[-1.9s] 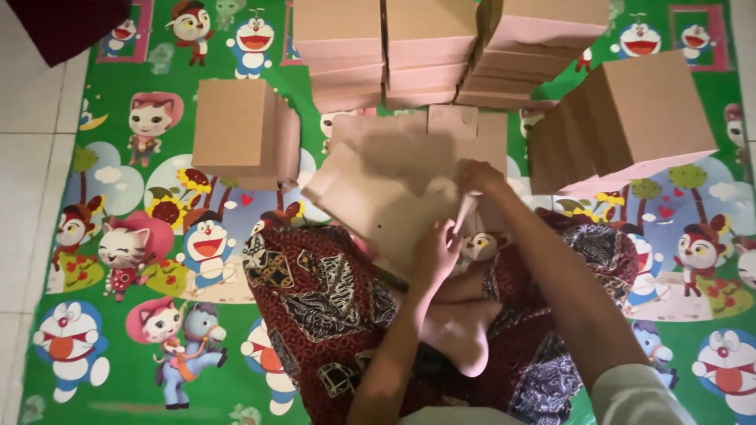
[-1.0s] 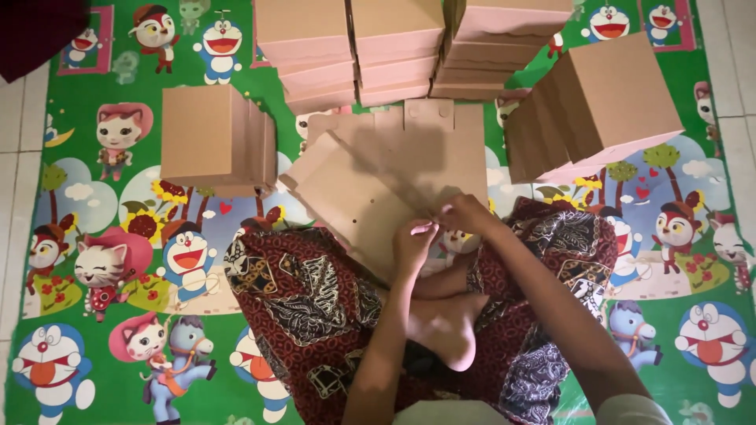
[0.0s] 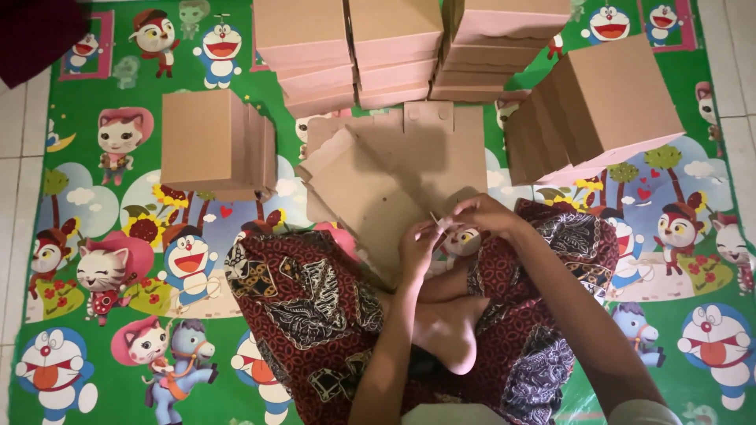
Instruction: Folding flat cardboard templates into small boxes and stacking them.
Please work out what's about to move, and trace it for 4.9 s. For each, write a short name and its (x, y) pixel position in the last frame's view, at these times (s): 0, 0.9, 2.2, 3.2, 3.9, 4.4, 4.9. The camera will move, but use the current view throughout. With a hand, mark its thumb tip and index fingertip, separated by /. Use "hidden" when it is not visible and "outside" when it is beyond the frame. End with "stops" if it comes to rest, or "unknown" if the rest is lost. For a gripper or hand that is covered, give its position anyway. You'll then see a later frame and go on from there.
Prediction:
brown cardboard box template: (376, 201) (378, 191) (394, 194) (388, 217) (383, 193) (404, 211) (382, 207)
left hand: (443, 229)/(434, 224) (443, 228)/(433, 217) (397, 184)/(398, 183) (421, 205)/(417, 201) (421, 201)/(414, 203) (384, 222)/(402, 206) (393, 247)/(394, 233)
right hand: (448, 220)/(449, 220) (444, 230)/(447, 230) (443, 201)/(444, 199) (438, 210)/(435, 205) (428, 218)/(430, 213) (459, 206)/(460, 206) (448, 245)/(460, 239)

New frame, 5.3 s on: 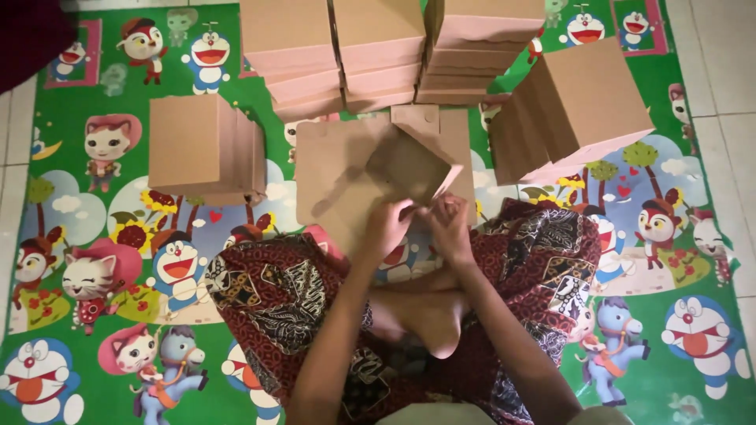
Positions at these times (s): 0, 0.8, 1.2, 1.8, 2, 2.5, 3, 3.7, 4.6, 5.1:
brown cardboard box template: (390, 189) (389, 206) (389, 207) (388, 203) (387, 203) (382, 195) (380, 191) (383, 179) (377, 163) (378, 182)
left hand: (417, 213)/(414, 204) (421, 204)/(416, 195) (417, 204)/(421, 193) (417, 203)/(416, 198) (416, 203)/(414, 198) (411, 197)/(408, 187) (409, 206)/(412, 192) (414, 196)/(418, 184) (400, 203)/(406, 205) (401, 214)/(401, 224)
right hand: (421, 212)/(444, 201) (433, 205)/(431, 201) (426, 206)/(432, 204) (426, 201)/(431, 199) (425, 200)/(432, 197) (424, 202)/(424, 199) (424, 199)/(425, 197) (414, 208)/(422, 199) (431, 201)/(428, 185) (431, 236)/(427, 222)

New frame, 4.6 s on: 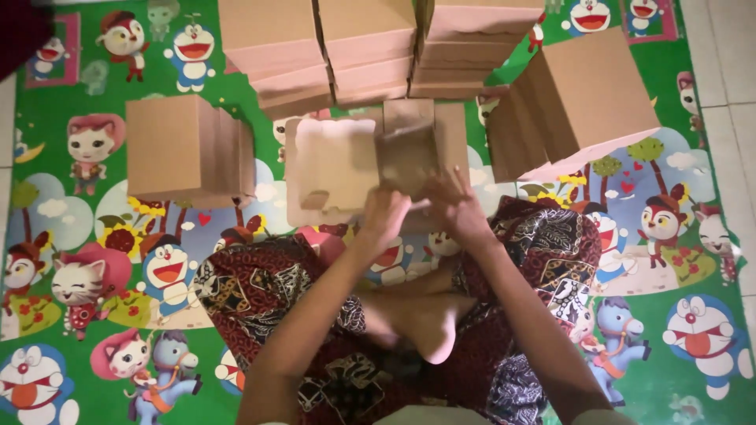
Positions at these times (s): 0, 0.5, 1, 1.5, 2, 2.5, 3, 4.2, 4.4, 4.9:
brown cardboard box template: (372, 165) (375, 182) (373, 181) (371, 186) (375, 181) (373, 195) (386, 192) (377, 188) (382, 190) (384, 194)
left hand: (396, 206)/(402, 207) (398, 216)/(398, 226) (401, 220)/(404, 219) (394, 221)/(398, 225) (314, 251)/(303, 219) (340, 242)/(338, 235) (365, 255)/(362, 250) (386, 263)/(387, 258) (393, 264)/(393, 259) (394, 262)/(396, 246)
right hand: (427, 205)/(424, 189) (428, 239)/(424, 224) (418, 218)/(419, 212) (405, 199)/(417, 183) (393, 157)/(399, 150) (374, 250)/(375, 254) (376, 254)/(380, 257) (393, 262)/(399, 256) (401, 261)/(407, 257) (402, 259)/(406, 254)

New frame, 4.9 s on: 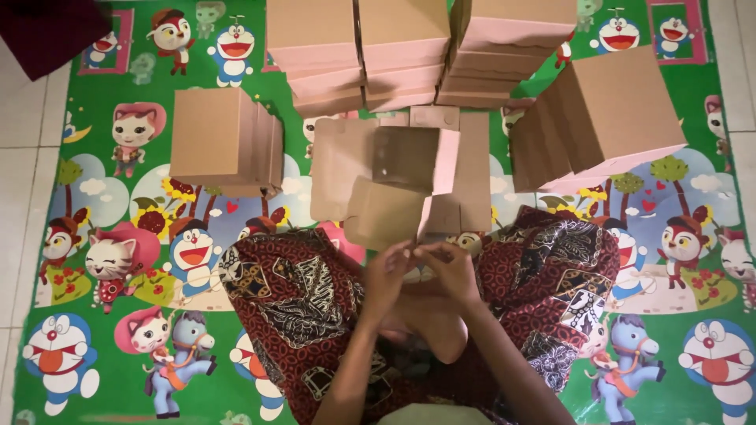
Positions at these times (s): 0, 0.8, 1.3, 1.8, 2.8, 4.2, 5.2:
brown cardboard box template: (402, 189) (405, 195) (386, 208) (384, 207) (400, 208) (444, 225) (443, 187)
tall stack of cardboard boxes: (597, 122) (597, 122) (594, 121) (579, 114) stops
short stack of cardboard boxes: (224, 141) (224, 141) (224, 141) (224, 141) (224, 141) (232, 154) (244, 134)
left hand: (407, 255)/(410, 241) (406, 248)/(397, 260) (409, 248)/(407, 253) (413, 253)/(411, 250) (442, 260)/(431, 250) (179, 171)/(184, 161) (442, 255)/(445, 239)
right hand: (415, 254)/(419, 250) (449, 254)/(452, 236) (519, 181)/(592, 189) (509, 181)/(576, 180) (514, 177)/(589, 173) (453, 259)/(480, 242) (490, 189)/(510, 178)

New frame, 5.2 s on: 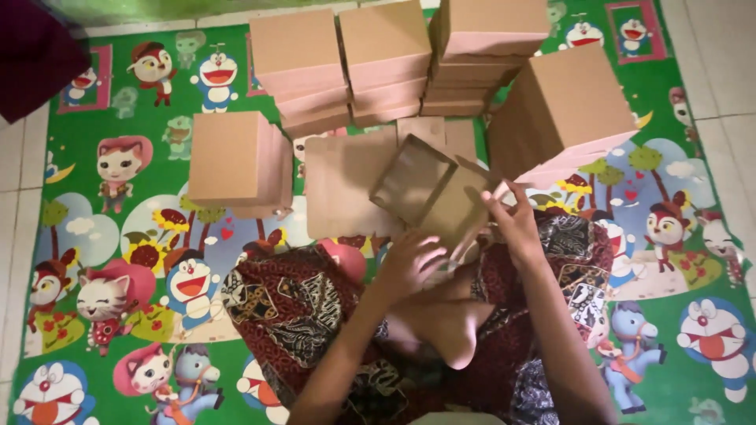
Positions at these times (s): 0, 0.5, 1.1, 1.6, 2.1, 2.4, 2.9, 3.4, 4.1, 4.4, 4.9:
brown cardboard box template: (439, 198) (429, 225) (418, 245) (422, 242) (421, 230) (408, 221) (412, 188) (415, 190) (414, 212) (410, 213) (407, 209)
left hand: (447, 264)/(448, 248) (434, 225)/(440, 225) (428, 230)/(430, 234) (420, 229)/(422, 223) (431, 220)/(422, 218) (433, 207)/(431, 202) (367, 186)/(363, 174) (380, 167)/(375, 164) (375, 216)/(376, 181) (386, 252)/(371, 197) (382, 229)/(370, 221)
right hand: (485, 195)/(501, 183) (441, 238)/(457, 207) (450, 227)/(443, 229) (437, 242)/(437, 231) (428, 234)/(442, 220) (430, 222)/(448, 214) (444, 184)/(458, 174) (461, 191)/(471, 175) (456, 213)/(461, 208) (453, 253)/(456, 237) (442, 236)/(449, 219)

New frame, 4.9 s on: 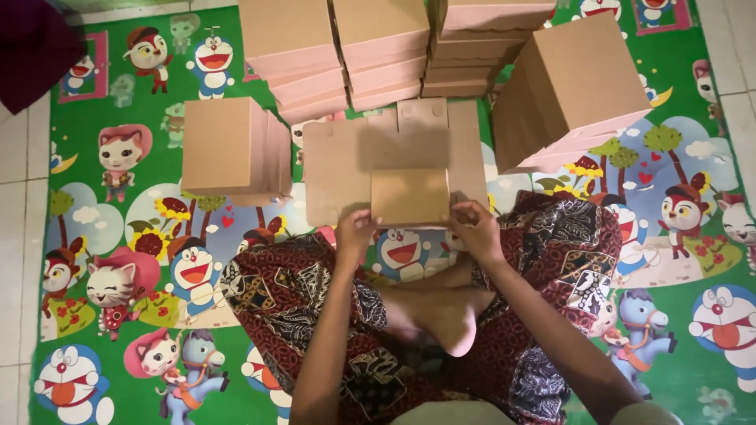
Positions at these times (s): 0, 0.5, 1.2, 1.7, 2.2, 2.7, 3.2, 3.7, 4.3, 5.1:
brown cardboard box template: (410, 197) (412, 195) (412, 190) (408, 188) (412, 189) (408, 189) (403, 191) (403, 198) (400, 198) (356, 6)
left hand: (384, 217)/(372, 209) (384, 214)/(368, 203) (412, 220)/(419, 202) (414, 228)/(416, 207) (430, 215)/(442, 188) (427, 226)/(439, 200) (375, 203)/(370, 192) (382, 214)/(379, 225) (396, 232)/(359, 176) (326, 10)/outside
right hand: (445, 225)/(452, 208) (463, 209)/(462, 194) (447, 220)/(452, 209) (456, 202)/(453, 200) (449, 223)/(450, 212) (457, 211)/(449, 204) (438, 213)/(444, 210) (444, 217)/(445, 207) (430, 221)/(422, 174) (421, 234)/(434, 185)

